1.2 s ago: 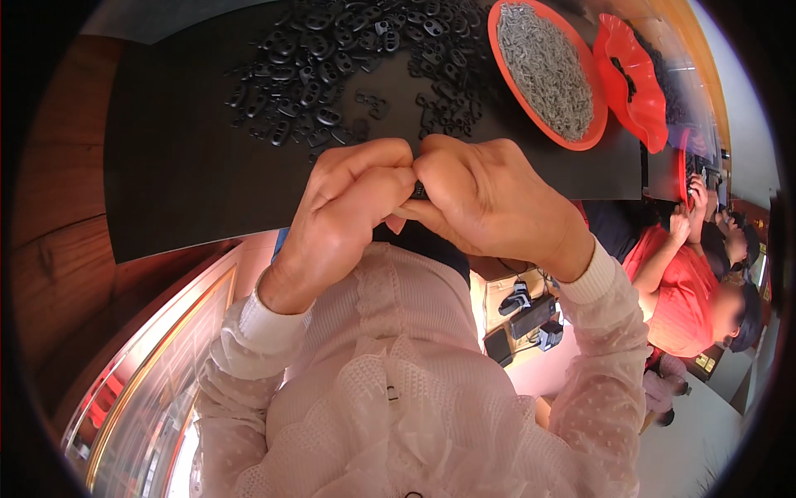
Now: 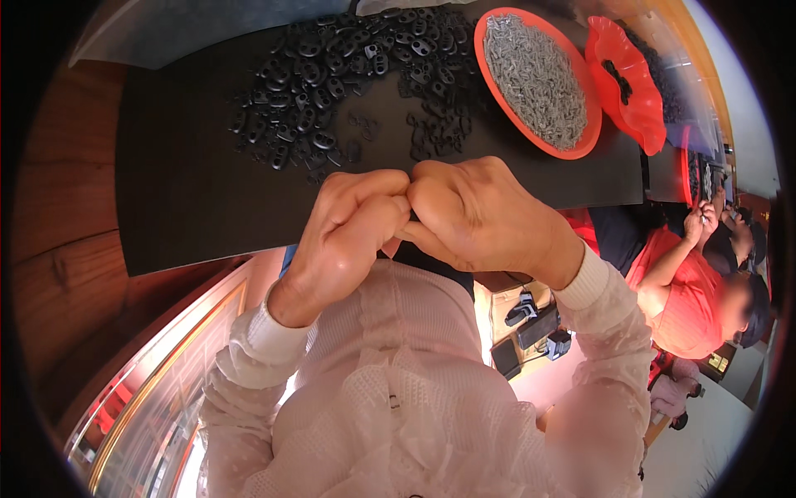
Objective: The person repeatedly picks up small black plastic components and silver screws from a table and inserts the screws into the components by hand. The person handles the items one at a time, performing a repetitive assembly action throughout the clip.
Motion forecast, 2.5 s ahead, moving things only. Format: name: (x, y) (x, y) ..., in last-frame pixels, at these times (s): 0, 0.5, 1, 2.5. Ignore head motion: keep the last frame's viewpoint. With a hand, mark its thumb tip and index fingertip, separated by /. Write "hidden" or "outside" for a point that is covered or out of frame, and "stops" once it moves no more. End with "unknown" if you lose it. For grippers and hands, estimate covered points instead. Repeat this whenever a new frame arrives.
left hand: (393, 206)/(379, 233) (394, 192)/(395, 223) (395, 190)/(388, 223) (428, 180)/(404, 223)
right hand: (395, 231)/(437, 205) (412, 226)/(437, 198) (402, 221)/(437, 201) (583, 109)/(565, 132)

